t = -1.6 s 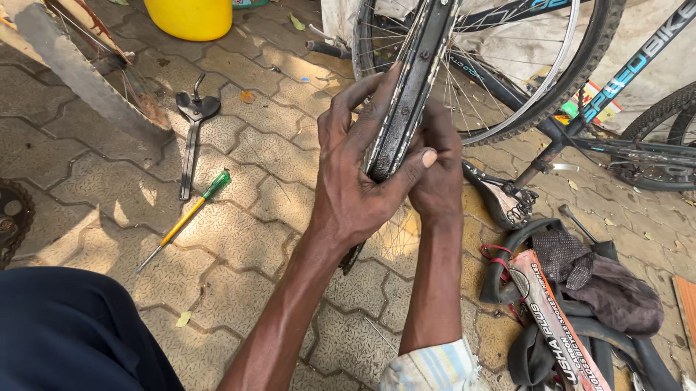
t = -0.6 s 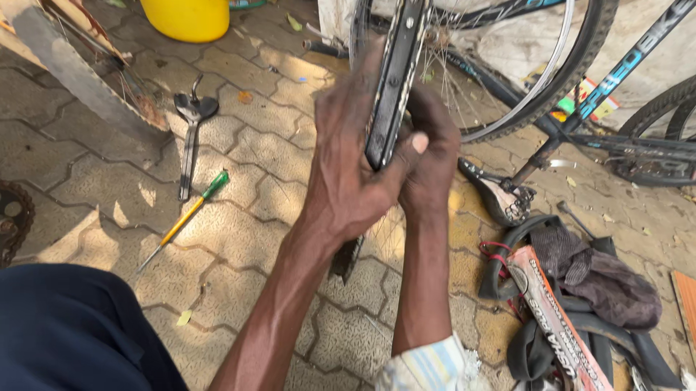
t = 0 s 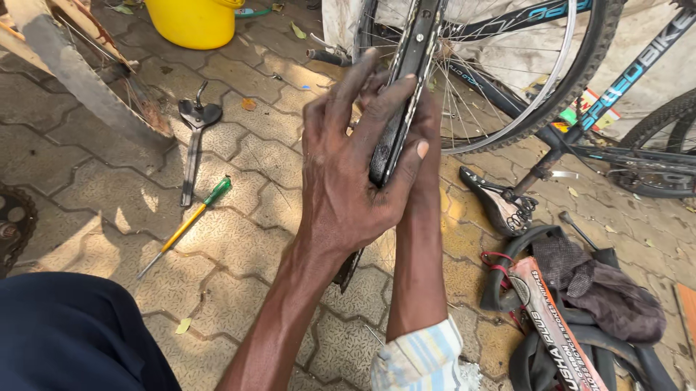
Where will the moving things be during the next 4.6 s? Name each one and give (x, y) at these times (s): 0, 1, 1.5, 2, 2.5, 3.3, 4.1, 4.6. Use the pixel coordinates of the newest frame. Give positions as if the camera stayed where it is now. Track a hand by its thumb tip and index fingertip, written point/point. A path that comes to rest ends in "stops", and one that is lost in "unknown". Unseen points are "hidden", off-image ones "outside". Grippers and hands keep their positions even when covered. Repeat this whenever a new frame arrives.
black spoked bicycle wheel without tire: (400, 109) (437, 114) (433, 115) (413, 112) (414, 111) (408, 106) (421, 109) (405, 105)
left hand: (413, 155)/(399, 91) (434, 175)/(414, 93) (433, 172)/(410, 95) (420, 165)/(393, 91) (420, 166)/(393, 92) (413, 164)/(387, 82) (427, 169)/(399, 87) (420, 163)/(386, 83)
right hand: (408, 99)/(391, 82) (452, 131)/(448, 110) (446, 128)/(445, 112) (436, 124)/(430, 109) (438, 131)/(428, 103) (404, 118)/(420, 103) (418, 115)/(423, 102) (414, 123)/(405, 90)

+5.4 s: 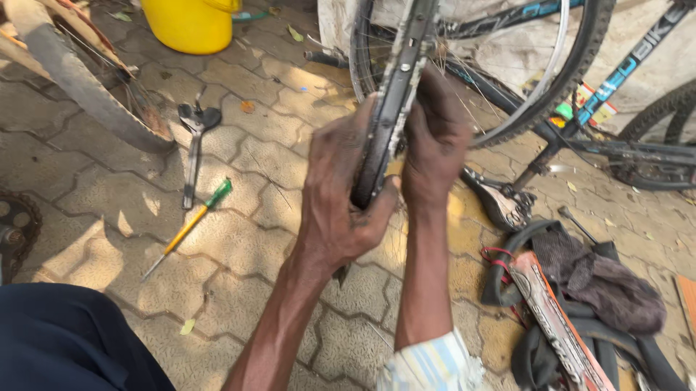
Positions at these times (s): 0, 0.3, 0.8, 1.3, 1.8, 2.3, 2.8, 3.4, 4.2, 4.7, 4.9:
black spoked bicycle wheel without tire: (391, 109) (397, 120) (403, 127) (404, 110) (406, 123) (392, 122) (401, 114) (410, 112) (416, 114) stops
small round metal spoke wrench: hidden hidden hidden hidden hidden hidden hidden hidden hidden (448, 103) (401, 87)
left hand: (381, 187)/(366, 103) (385, 192)/(367, 112) (405, 185)/(379, 105) (418, 166)/(381, 84) (426, 166)/(384, 95) (416, 162)/(373, 91) (421, 170)/(378, 96) (426, 172)/(387, 98) (428, 178)/(393, 98) (420, 184)/(386, 104) (415, 192)/(385, 118)
right hand: (413, 101)/(430, 66) (405, 105)/(423, 66) (406, 97)/(426, 81) (392, 113)/(408, 88) (403, 109)/(418, 79) (393, 99)/(412, 67) (389, 110)/(415, 92) (404, 132)/(429, 135) (419, 128)/(431, 134) (424, 125)/(439, 96) (407, 107)/(415, 73)

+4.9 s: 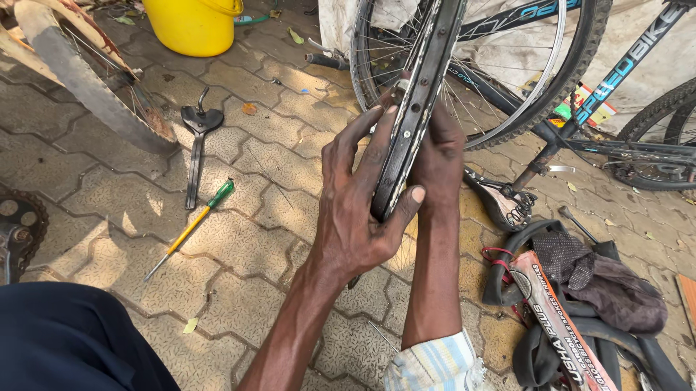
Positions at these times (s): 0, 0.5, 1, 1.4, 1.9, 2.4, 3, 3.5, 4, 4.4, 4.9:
black spoked bicycle wheel without tire: (412, 117) (411, 118) (408, 118) (414, 119) (403, 120) (404, 121) (394, 119) (400, 122) (406, 116) stops
small round metal spoke wrench: (401, 87) hidden hidden hidden hidden hidden hidden hidden (429, 125) hidden hidden
left hand: (416, 190)/(385, 117) (415, 190)/(381, 114) (413, 192)/(378, 114) (412, 198)/(384, 127) (402, 198)/(373, 129) (407, 199)/(374, 128) (401, 200)/(365, 130) (405, 202)/(370, 134) (419, 177)/(378, 96) (412, 193)/(374, 116) (410, 197)/(376, 122)
right hand: (408, 107)/(415, 74) (394, 103)/(398, 90) (381, 99)/(389, 81) (395, 110)/(413, 99) (401, 112)/(416, 107) (413, 124)/(415, 110) (387, 128)/(376, 95) (405, 119)/(407, 120) (416, 140)/(432, 120) (409, 123)/(412, 90) (409, 123)/(425, 107)

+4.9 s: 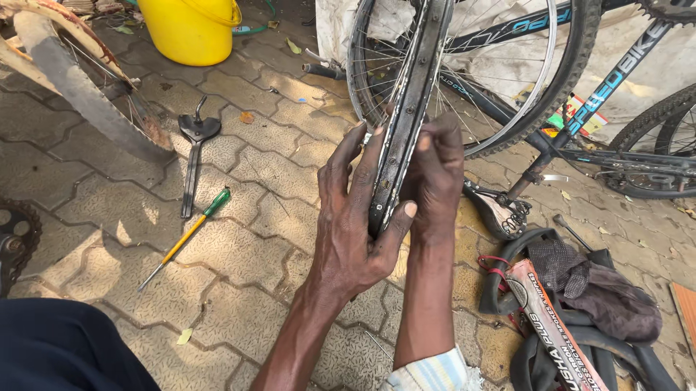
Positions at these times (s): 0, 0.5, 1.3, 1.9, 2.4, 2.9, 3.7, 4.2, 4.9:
black spoked bicycle wheel without tire: (403, 130) (405, 131) (407, 132) (416, 137) (403, 134) (397, 136) (407, 136) (403, 129) (412, 131)
left hand: (407, 207)/(373, 133) (411, 206)/(377, 134) (404, 215)/(374, 149) (410, 218)/(383, 149) (407, 214)/(373, 149) (400, 210)/(369, 146) (408, 215)/(377, 149) (417, 188)/(378, 115) (416, 208)/(387, 126)
right hand: (405, 134)/(420, 118) (404, 125)/(419, 108) (377, 134)/(384, 126) (399, 148)/(423, 157) (410, 136)/(413, 149) (431, 117)/(401, 118) (405, 140)/(424, 152) (417, 140)/(402, 136) (402, 129)/(409, 100)

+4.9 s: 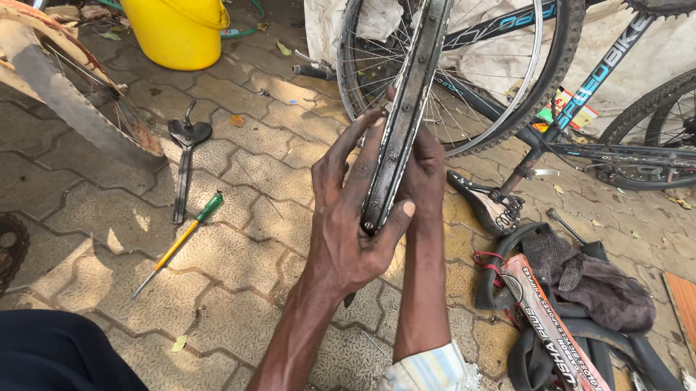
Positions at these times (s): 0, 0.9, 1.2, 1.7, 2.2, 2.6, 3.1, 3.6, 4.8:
black spoked bicycle wheel without tire: (400, 130) (400, 134) (415, 135) (399, 133) (399, 134) (410, 135) (406, 134) (398, 135) (386, 133)
left hand: (407, 208)/(374, 127) (401, 206)/(374, 126) (411, 208)/(387, 131) (403, 204)/(374, 127) (401, 207)/(374, 130) (404, 210)/(382, 130) (399, 211)/(378, 134) (401, 208)/(371, 130) (375, 215)/(357, 120)
right hand: (391, 129)/(397, 99) (386, 125)/(390, 107) (393, 118)/(398, 101) (384, 123)/(391, 104) (382, 122)/(387, 104) (386, 115)/(397, 99) (409, 125)/(425, 128) (401, 128)/(392, 96) (395, 140)/(401, 106)

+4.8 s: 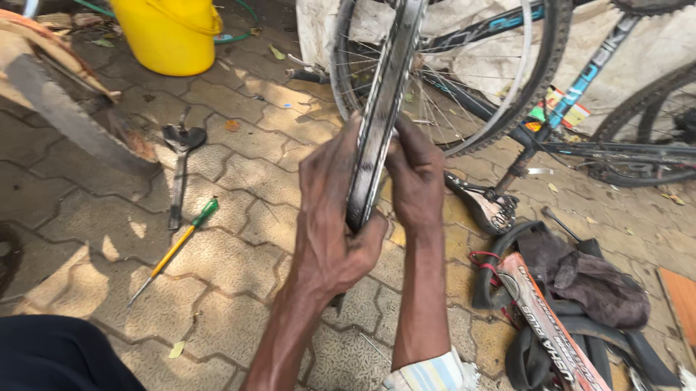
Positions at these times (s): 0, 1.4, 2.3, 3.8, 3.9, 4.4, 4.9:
black spoked bicycle wheel without tire: (378, 136) (427, 140) (435, 150) (427, 148) stops
left hand: (369, 218)/(349, 123) (430, 221)/(400, 144) (448, 241)/(425, 163) (433, 235)/(407, 163) (436, 239)/(410, 165) (451, 236)/(415, 160) (442, 232)/(410, 159)
right hand: (388, 142)/(393, 109) (414, 150)/(431, 136) (466, 159)/(455, 144) (435, 158)/(435, 145) (421, 162)/(442, 155) (424, 155)/(448, 143) (433, 156)/(429, 134)

